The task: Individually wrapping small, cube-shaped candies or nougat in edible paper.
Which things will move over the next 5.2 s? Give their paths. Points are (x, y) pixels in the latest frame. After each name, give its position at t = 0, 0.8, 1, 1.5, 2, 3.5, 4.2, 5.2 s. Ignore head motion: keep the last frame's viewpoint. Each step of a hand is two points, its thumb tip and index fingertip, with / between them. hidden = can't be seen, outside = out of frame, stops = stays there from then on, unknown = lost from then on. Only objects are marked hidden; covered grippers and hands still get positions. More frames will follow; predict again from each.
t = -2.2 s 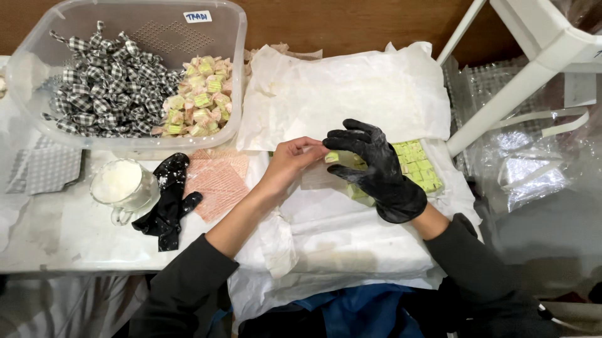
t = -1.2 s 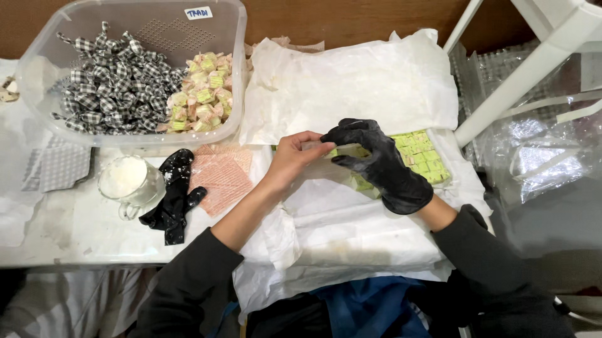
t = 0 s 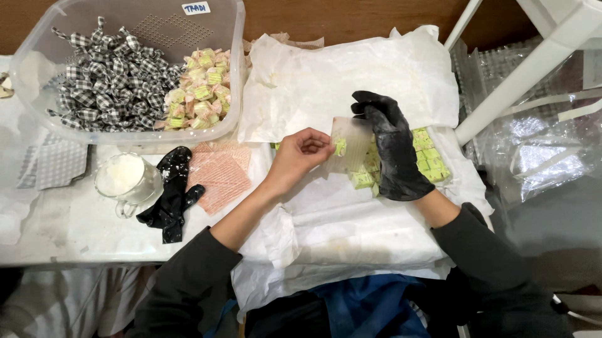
green nougat cube: (340, 146) (331, 131) (328, 132) (327, 129) (325, 131) (334, 144) (333, 139) (326, 143)
translucent pink-striped wrapper: (348, 145) (339, 123) (334, 122) (325, 122) (321, 128) (328, 133) (329, 139) (327, 145)
left hand: (336, 153)/(333, 142) (325, 136)/(323, 130) (325, 136)/(326, 132) (324, 134)/(318, 132) (326, 132)/(331, 133) (330, 142)/(335, 141) (330, 142)/(333, 137) (313, 140)/(317, 129)
right hand: (359, 109)/(357, 95) (321, 139)/(332, 114) (336, 132)/(344, 114) (335, 128)/(334, 117) (330, 141)/(326, 122) (342, 150)/(334, 115) (333, 157)/(337, 112) (332, 158)/(332, 123)

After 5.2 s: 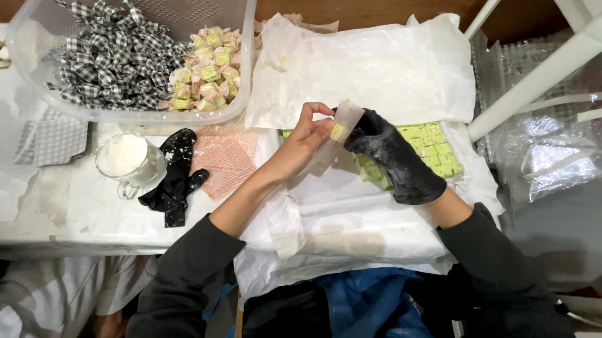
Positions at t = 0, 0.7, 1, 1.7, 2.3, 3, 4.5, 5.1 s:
green nougat cube: (337, 131) (340, 135) (343, 138) (339, 125) (333, 111) (345, 117) (350, 122) (349, 121)
translucent pink-striped wrapper: (338, 133) (343, 131) (346, 136) (340, 125) (333, 112) (345, 117) stops
left hand: (323, 128)/(329, 116) (340, 134)/(332, 128) (344, 140)/(341, 132) (344, 132)/(343, 114) (329, 117)/(294, 107) (337, 118)/(334, 116) (342, 125)/(336, 131) (339, 122)/(329, 136)
right hand: (343, 147)/(345, 110) (349, 134)/(363, 93) (343, 142)/(346, 122) (369, 106)/(369, 100) (350, 119)/(351, 117) (354, 118)/(358, 109) (357, 112)/(365, 107) (372, 107)/(367, 108)

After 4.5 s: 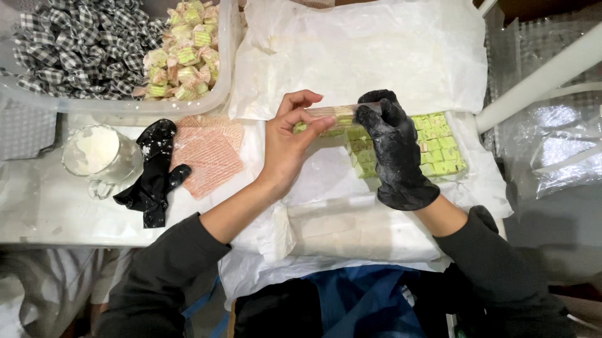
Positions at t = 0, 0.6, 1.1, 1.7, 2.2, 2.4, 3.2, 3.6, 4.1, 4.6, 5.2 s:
left hand: (334, 121)/(327, 127) (329, 117)/(318, 133) (327, 115)/(319, 130) (327, 120)/(323, 130) (327, 116)/(312, 135) (327, 114)/(312, 135) (333, 120)/(326, 119) (327, 117)/(322, 126) (324, 115)/(310, 134) (328, 113)/(310, 136) (330, 115)/(318, 133)
right hand: (353, 103)/(362, 96) (368, 99)/(364, 98) (348, 112)/(357, 100) (352, 104)/(356, 100) (359, 98)/(362, 100) (360, 98)/(362, 99) (351, 104)/(360, 97) (342, 113)/(351, 103) (348, 105)/(350, 105) (353, 99)/(358, 101) (349, 113)/(353, 102)

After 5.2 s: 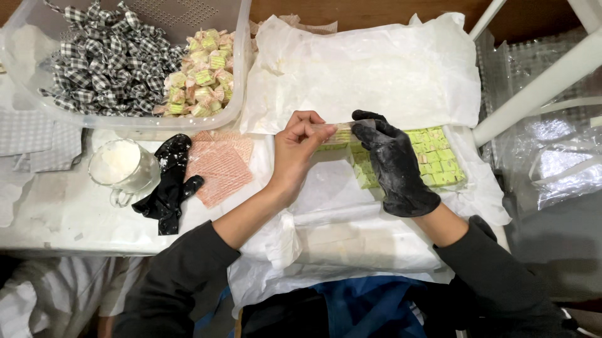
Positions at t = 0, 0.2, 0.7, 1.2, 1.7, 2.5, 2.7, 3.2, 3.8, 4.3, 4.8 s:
green nougat cube: (342, 133) (346, 127) (344, 127) (344, 131) (355, 129) (354, 133) (351, 133) (348, 136) (350, 131) (359, 113) (363, 133)
translucent pink-striped wrapper: (342, 133) (344, 127) (341, 127) (340, 131) (345, 130) (351, 133) (350, 133) (346, 137) (346, 132) (366, 106) (373, 125)
left hand: (334, 129)/(323, 146) (339, 132)/(328, 135) (337, 135)/(327, 144) (337, 133)/(324, 149) (317, 117)/(305, 119) (345, 145)/(343, 135) (344, 141)/(338, 136) (348, 145)/(337, 142) (355, 140)/(344, 127) (359, 108)/(348, 112) (365, 121)/(356, 124)
right hand: (352, 127)/(356, 118) (356, 125)/(361, 118) (352, 118)/(358, 113) (358, 112)/(365, 113) (373, 110)/(374, 111) (364, 113)/(364, 112) (366, 112)/(365, 111) (360, 117)/(362, 115) (362, 113)/(368, 110) (428, 89)/(426, 78) (346, 131)/(355, 101)

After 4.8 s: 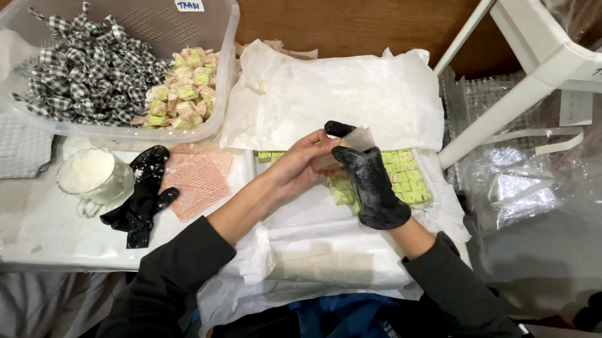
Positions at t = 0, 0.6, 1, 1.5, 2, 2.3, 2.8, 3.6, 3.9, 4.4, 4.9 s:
translucent pink-striped wrapper: (347, 146) (347, 150) (342, 149) (340, 143) (336, 146) (339, 147) (338, 146) (343, 148) (339, 151) (344, 153) (332, 153)
left hand: (339, 142)/(331, 144) (342, 147)/(331, 150) (345, 148)/(336, 149) (345, 153)/(338, 152) (338, 143)/(330, 143) (340, 142)/(331, 144) (344, 153)/(337, 155) (346, 158)/(338, 161) (344, 160)/(338, 163) (344, 160)/(339, 167) (347, 172)/(338, 137)
right hand: (322, 150)/(331, 124) (344, 134)/(349, 126) (347, 132)/(351, 127) (352, 135)/(354, 142) (349, 132)/(350, 121) (350, 130)/(350, 125) (353, 134)/(358, 129) (352, 131)/(344, 123) (350, 133)/(345, 123) (348, 136)/(344, 118) (349, 137)/(350, 120)

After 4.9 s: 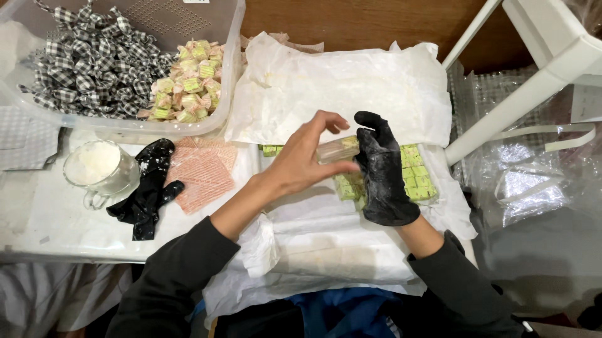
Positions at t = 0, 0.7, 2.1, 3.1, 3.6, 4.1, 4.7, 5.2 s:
green nougat cube: (349, 146) (345, 150) (344, 138) (338, 124) (343, 124) (342, 133) (338, 130) (348, 141)
translucent pink-striped wrapper: (340, 148) (343, 150) (347, 136) (338, 123) (344, 123) (336, 134) (352, 127) (359, 143)
left hand: (355, 167)/(346, 132) (345, 156)/(344, 151) (349, 144)/(347, 137) (336, 127)/(338, 124) (343, 134)/(338, 121) (352, 147)/(345, 121) (338, 134)/(342, 126) (349, 156)/(350, 132)
right hand: (357, 132)/(358, 115) (353, 130)/(350, 119) (345, 119)/(338, 124) (330, 142)/(344, 112) (338, 133)/(349, 111) (341, 138)/(351, 124) (324, 146)/(337, 109) (322, 146)/(350, 119)

